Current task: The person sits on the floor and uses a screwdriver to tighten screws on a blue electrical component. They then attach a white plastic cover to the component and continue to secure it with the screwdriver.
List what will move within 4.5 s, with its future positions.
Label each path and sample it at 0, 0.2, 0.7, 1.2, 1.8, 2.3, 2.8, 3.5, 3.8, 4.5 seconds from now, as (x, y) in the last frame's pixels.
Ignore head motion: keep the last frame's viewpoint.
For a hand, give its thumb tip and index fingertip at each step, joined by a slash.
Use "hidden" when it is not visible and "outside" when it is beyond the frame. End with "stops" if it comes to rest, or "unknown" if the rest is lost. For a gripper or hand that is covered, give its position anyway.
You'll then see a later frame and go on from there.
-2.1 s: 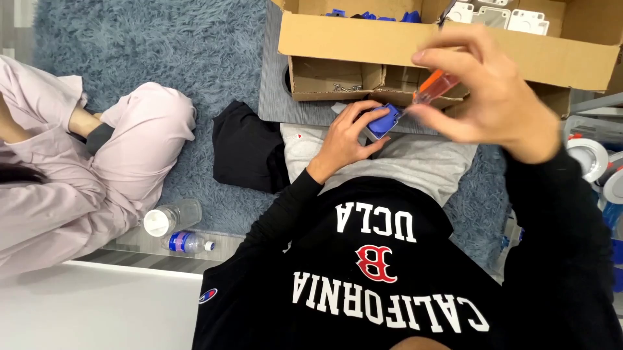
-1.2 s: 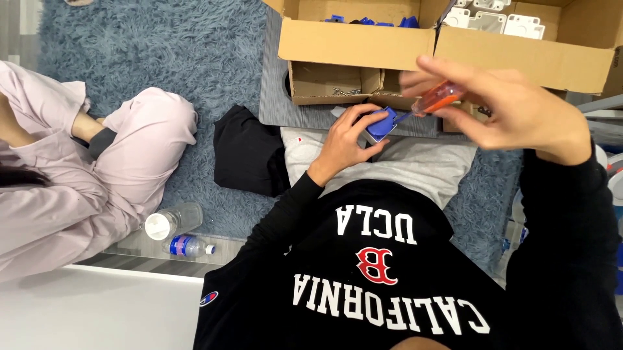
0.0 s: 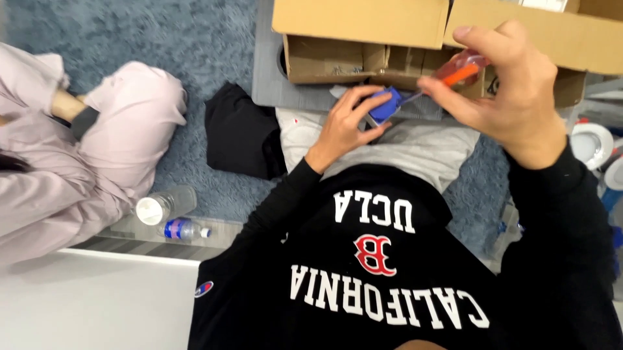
orange-handled screwdriver: (448, 77) (447, 91) (410, 73) (378, 57) (404, 60) hidden hidden (466, 46) (462, 48) (471, 47)
left hand: (390, 123)/(387, 95) (393, 123)/(387, 96) (402, 135)/(385, 102) (402, 129)/(379, 101) (377, 117)/(361, 100) (316, 75)/(314, 61) (343, 62)/(341, 54) (335, 57)/(336, 49) (335, 56)/(337, 49) (332, 58)/(333, 54)
right hand: (421, 75)/(463, 34) (425, 81)/(462, 52) unknown

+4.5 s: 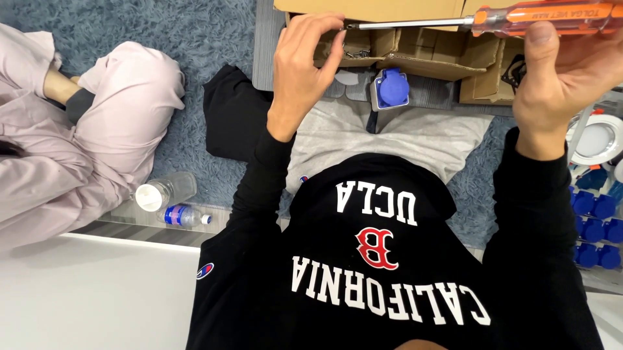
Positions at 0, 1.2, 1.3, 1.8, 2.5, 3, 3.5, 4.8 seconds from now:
orange-handled screwdriver: (492, 21) (503, 41) (508, 43) (407, 91) (374, 86) (394, 96) (403, 93) (408, 79)
blue and white electrical socket: (390, 89) (390, 89) (390, 89) (390, 89) (397, 90) (404, 94) (399, 100) (386, 84)
small metal screw: (350, 26) (354, 61) (360, 67) hidden hidden hidden hidden hidden
left hand: (340, 34)/(341, 29) (352, 69)/(347, 65) (360, 76)/(355, 71) (409, 108)/(411, 64) (391, 93)/(380, 62) (404, 97)/(411, 71) (399, 89)/(428, 71) (421, 87)/(445, 49)
right hand: (543, 21)/outside (569, 43)/(569, 19) (566, 43)/(574, 16) (397, 110)/(442, 51) (386, 113)/(399, 87) (394, 106)/(400, 92) (389, 108)/(401, 93) (393, 102)/(401, 89)

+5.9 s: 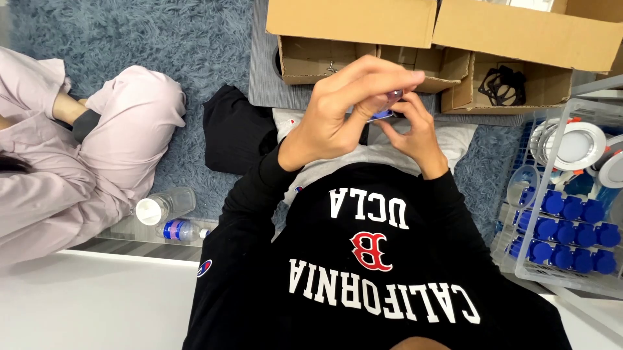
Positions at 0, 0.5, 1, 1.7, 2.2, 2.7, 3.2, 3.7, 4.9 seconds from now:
orange-handled screwdriver: (386, 98) (383, 103) (388, 95) (387, 96) (386, 99) (288, 89) (312, 72) (311, 66) (255, 81)
left hand: (387, 93)/(416, 78) (404, 103)/(416, 75) (382, 89)/(412, 67) (384, 95)/(413, 68) (399, 113)/(408, 71) (330, 103)/(264, 84) (334, 74)/(306, 66) (330, 70)/(290, 53) (254, 83)/(155, 74)
right hand: (379, 118)/(387, 109) (383, 118)/(389, 109) (377, 119)/(387, 107) (378, 119)/(388, 107) (385, 118)/(388, 112) (376, 127)/(387, 111) (376, 127)/(387, 112) (375, 127)/(387, 111) (386, 99)/(394, 83)

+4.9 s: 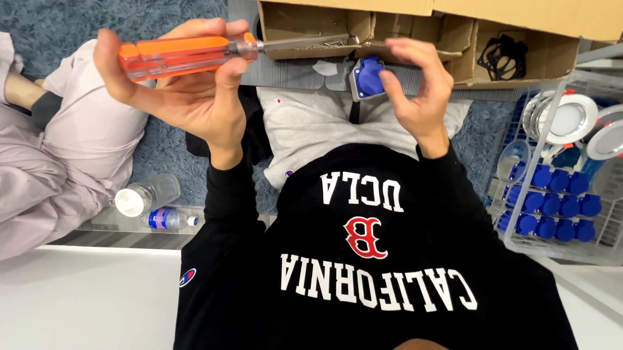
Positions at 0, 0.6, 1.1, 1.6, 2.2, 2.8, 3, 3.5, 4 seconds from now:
orange-handled screwdriver: (234, 50) (259, 59) (262, 58) (263, 52) (270, 71) (328, 92) (342, 95) (371, 76) (385, 75)
small metal screw: (354, 38) (376, 60) (374, 63) (380, 63) (373, 85) hidden hidden hidden hidden
left hand: (232, 52)/(106, 42) (261, 65)/(139, 36) (265, 65)/(143, 35) (266, 60)/(157, 25) (283, 75)/(172, 37) (352, 107)/(303, 62) (365, 106)/(333, 73) (389, 96)/(385, 54) (379, 72)/(406, 46)
right hand: (382, 69)/(391, 50) (375, 63)/(383, 61) (375, 64)/(381, 63) (381, 67)/(391, 67) (386, 99)/(372, 78) (358, 97)/(372, 70) (354, 96)/(373, 69) (361, 86)/(377, 72) (359, 84)/(377, 72)

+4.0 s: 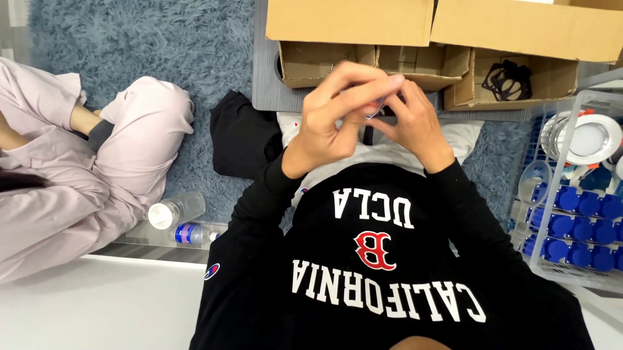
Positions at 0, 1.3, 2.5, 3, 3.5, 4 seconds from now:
orange-handled screwdriver: (377, 104) (383, 105) (388, 109) (388, 110) (389, 112) (385, 116)
left hand: (372, 102)/(394, 80) (391, 117)/(406, 85) (385, 116)/(411, 89) (391, 119)/(411, 90) (392, 123)/(415, 93) (396, 135)/(409, 94)
right hand: (367, 112)/(383, 101) (371, 110)/(384, 95) (374, 108)/(385, 97) (372, 112)/(385, 95) (363, 112)/(376, 90) (370, 112)/(382, 91)

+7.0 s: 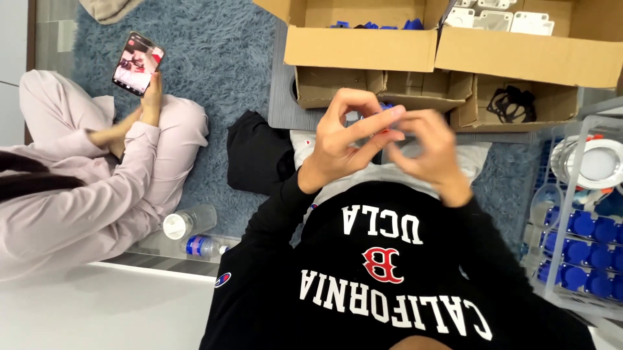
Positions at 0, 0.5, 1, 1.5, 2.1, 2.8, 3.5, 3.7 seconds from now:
orange-handled screwdriver: (387, 127) (372, 126) (378, 133) (394, 205) (401, 192) (390, 177) stops
blue and white electrical socket: (386, 114) (381, 125) (381, 128) (382, 120) (387, 127) (374, 151) (378, 156) (380, 154)
left hand: (398, 132)/(399, 109) (373, 127)/(394, 107) (391, 143)/(394, 110) (401, 216)/(423, 199) (390, 185)/(394, 174) (366, 154)/(370, 126) (368, 159)/(376, 132) (377, 174)/(375, 129)
right hand: (394, 139)/(402, 131) (372, 131)/(387, 128) (375, 131)/(389, 132) (375, 136)/(388, 120) (378, 137)/(395, 107) (378, 173)/(392, 131) (379, 177)/(390, 139) (390, 173)/(399, 127)

